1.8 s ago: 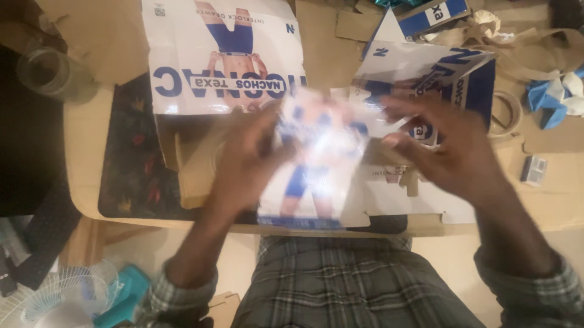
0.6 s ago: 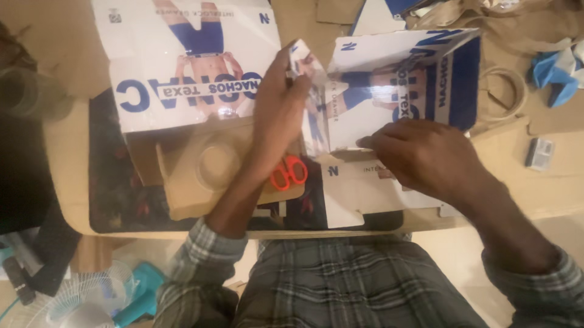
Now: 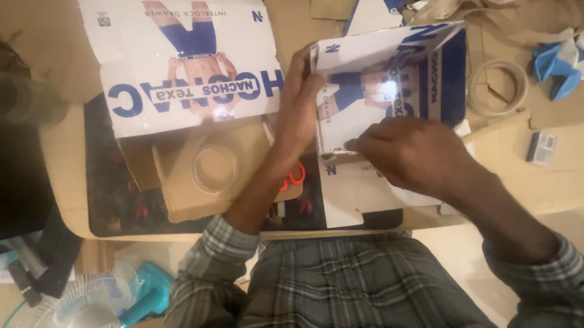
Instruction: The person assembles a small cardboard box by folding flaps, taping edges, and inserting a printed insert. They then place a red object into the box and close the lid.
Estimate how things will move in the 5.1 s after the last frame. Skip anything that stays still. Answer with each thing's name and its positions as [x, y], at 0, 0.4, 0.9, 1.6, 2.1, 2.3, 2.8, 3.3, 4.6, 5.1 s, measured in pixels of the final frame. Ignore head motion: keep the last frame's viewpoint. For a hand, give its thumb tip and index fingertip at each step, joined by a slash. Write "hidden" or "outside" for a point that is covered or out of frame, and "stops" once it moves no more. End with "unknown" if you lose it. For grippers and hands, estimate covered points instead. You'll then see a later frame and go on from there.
small printed cardboard box: [391, 91] [398, 89] [394, 90] [391, 90] [394, 90] [396, 89] [372, 102] [291, 135] [363, 93] [358, 92]
printed cardboard side panel: [317, 100] [325, 100] [322, 103] [323, 95] [318, 91] [318, 91] [292, 106] [229, 164] [296, 106] [294, 99]
small pink stapler: hidden hidden hidden hidden hidden hidden hidden hidden [368, 144] [349, 160]
left hand: [322, 72]/[322, 46] [328, 63]/[330, 45] [318, 114]/[306, 72] [323, 154]/[338, 144] [321, 138]/[324, 145] [314, 125]/[314, 130] [300, 169]/[291, 170] [249, 220]/[249, 216] [312, 158]/[311, 158] [310, 163]/[306, 165]
right hand: [372, 155]/[353, 146] [350, 170]/[350, 144] [340, 157]/[350, 151] [341, 152]/[347, 130] [366, 190]/[363, 180] [347, 217]/[347, 205] [400, 247]/[386, 233] [441, 105]/[443, 94] [371, 166]/[355, 128] [340, 182]/[335, 145]

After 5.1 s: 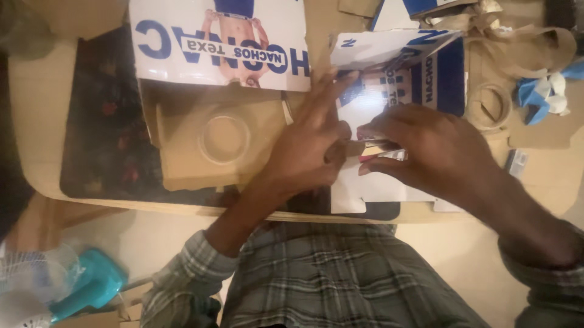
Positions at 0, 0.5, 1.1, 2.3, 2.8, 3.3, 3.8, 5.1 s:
small printed cardboard box: [397, 87] [402, 87] [406, 83] [410, 86] [408, 92] [401, 104] [397, 114] [396, 119]
printed cardboard side panel: [331, 82] [335, 86] [338, 84] [342, 86] [339, 98] [329, 109] [329, 118] [333, 127]
small pink stapler: [379, 149] [371, 149] [368, 150] hidden [489, 93] [400, 52] [391, 70] [369, 68]
left hand: [333, 149]/[330, 149] [349, 143]/[353, 129] [359, 153]/[365, 90] [351, 155]/[365, 93] [341, 120]/[328, 70] [333, 77]/[322, 46] [344, 79]/[334, 51] [350, 97]/[344, 60]
right hand: [366, 169]/[368, 132] [363, 171]/[368, 138] [363, 170]/[369, 142] [375, 165]/[377, 135] [450, 121]/[469, 77] [403, 55]/[395, 44] [392, 73]/[388, 53] [369, 84]/[361, 47]

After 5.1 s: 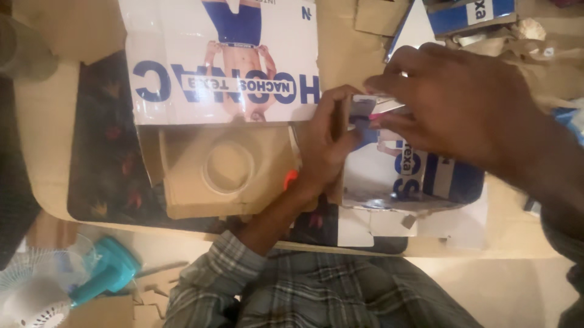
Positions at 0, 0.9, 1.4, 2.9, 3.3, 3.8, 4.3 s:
small printed cardboard box: [411, 162] [412, 165] [410, 169] [438, 150] [483, 125] [412, 217] [390, 198]
printed cardboard side panel: [341, 164] [347, 150] [349, 143] [362, 151] [404, 170] [365, 187] [325, 204]
small pink stapler: [385, 108] [384, 107] [372, 110] [422, 213] outside [543, 141] [480, 148]
left hand: [361, 132]/[358, 92] [371, 133]/[354, 100] [371, 135]/[355, 102] [301, 162]/[303, 137] [370, 191]/[365, 120] [395, 193]/[409, 153] [363, 148]/[363, 122]
right hand: [383, 126]/[378, 84] [378, 129]/[378, 85] [371, 124]/[372, 91] [419, 206]/[411, 201] [550, 137]/[553, 136] [429, 155]/[421, 151] [452, 144]/[442, 146]

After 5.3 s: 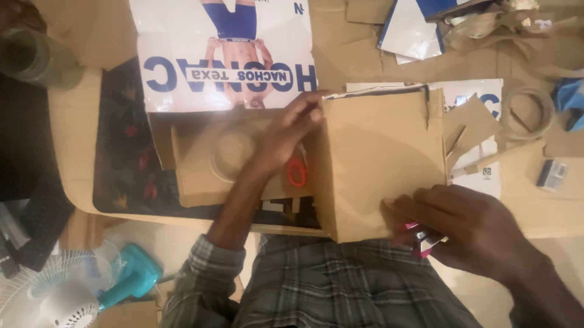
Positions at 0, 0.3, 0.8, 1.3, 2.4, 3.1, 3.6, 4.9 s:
small printed cardboard box: [379, 162] [382, 164] [380, 162] [381, 160] [364, 153] stops
printed cardboard side panel: [321, 173] [323, 174] [321, 170] [322, 169] [306, 158] stops
small pink stapler: [422, 239] [423, 240] [478, 200] [485, 139] [376, 233] [340, 254] [332, 214] [337, 131]
left hand: [318, 111]/[330, 98] [324, 112]/[333, 102] [311, 124]/[319, 84] [343, 150]/[308, 92] [384, 265]/[388, 236] [353, 271]/[357, 260] [349, 202]/[358, 210] [359, 108]/[357, 128]
right hand: [422, 234]/[392, 202] [411, 238]/[394, 205] [446, 207]/[454, 164] [466, 142]/[464, 125] [388, 260]/[384, 219] [372, 260]/[364, 250] [361, 228]/[365, 205] [356, 140]/[374, 116]

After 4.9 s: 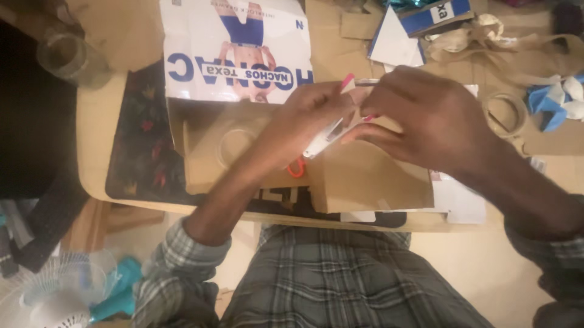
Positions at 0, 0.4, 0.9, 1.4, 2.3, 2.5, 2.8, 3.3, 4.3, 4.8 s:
small printed cardboard box: [372, 164] [372, 164] [372, 164] [367, 157] [370, 140] [367, 140] [361, 140] [402, 125] [377, 117] [388, 114]
printed cardboard side panel: [318, 178] [318, 178] [318, 178] [332, 176] [351, 149] [341, 152] [343, 152] [320, 101] [317, 109] [324, 106]
small pink stapler: [336, 123] [382, 74] [463, 103] [465, 106] [469, 111] [449, 131] [410, 214] [426, 182] [452, 126] [467, 128]
left hand: [355, 99]/[354, 121] [373, 105]/[371, 59] [307, 114]/[309, 86] [369, 122]/[361, 64] [400, 146]/[379, 59] [388, 139]/[364, 57] [389, 130]/[357, 57] [339, 44]/[333, 32] [298, 109]/[302, 100] [310, 120]/[312, 106]
right hand: [353, 132]/[369, 109] [390, 78]/[397, 38] [480, 100]/[456, 91] [458, 126]/[432, 117] [467, 113]/[463, 92] [425, 151]/[441, 118] [380, 217]/[405, 166] [453, 124]/[434, 110] [433, 124]/[424, 131] [438, 122]/[430, 110]

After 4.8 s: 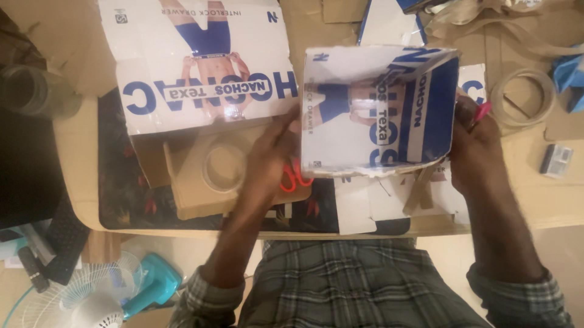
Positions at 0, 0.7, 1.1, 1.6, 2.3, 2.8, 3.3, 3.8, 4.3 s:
small printed cardboard box: [377, 112] [361, 91] [362, 111] [379, 130] [380, 121] [380, 121] [359, 130] [367, 126] [362, 124]
printed cardboard side panel: [303, 114] [307, 94] [294, 117] [316, 140] [330, 132] [330, 132] [315, 151] [326, 144] [317, 141]
small pink stapler: [476, 113] [466, 106] [454, 101] [474, 110] [508, 109] [446, 152] [446, 179] [450, 189] [446, 187]
left hand: [292, 130]/[296, 109] [277, 121]/[274, 88] [282, 120]/[280, 100] [302, 126]/[295, 109] [303, 108]/[305, 93] [438, 124]/[420, 157] [396, 152]/[393, 159] [389, 151]/[399, 151] [392, 149]/[402, 157]
right hand: [440, 110]/[430, 96] [450, 85]/[434, 78] [422, 118]/[427, 97] [443, 120]/[450, 120] [472, 106]/[471, 97] [426, 153]/[424, 145] [409, 188]/[425, 173] [414, 177]/[421, 157] [413, 180]/[420, 159]

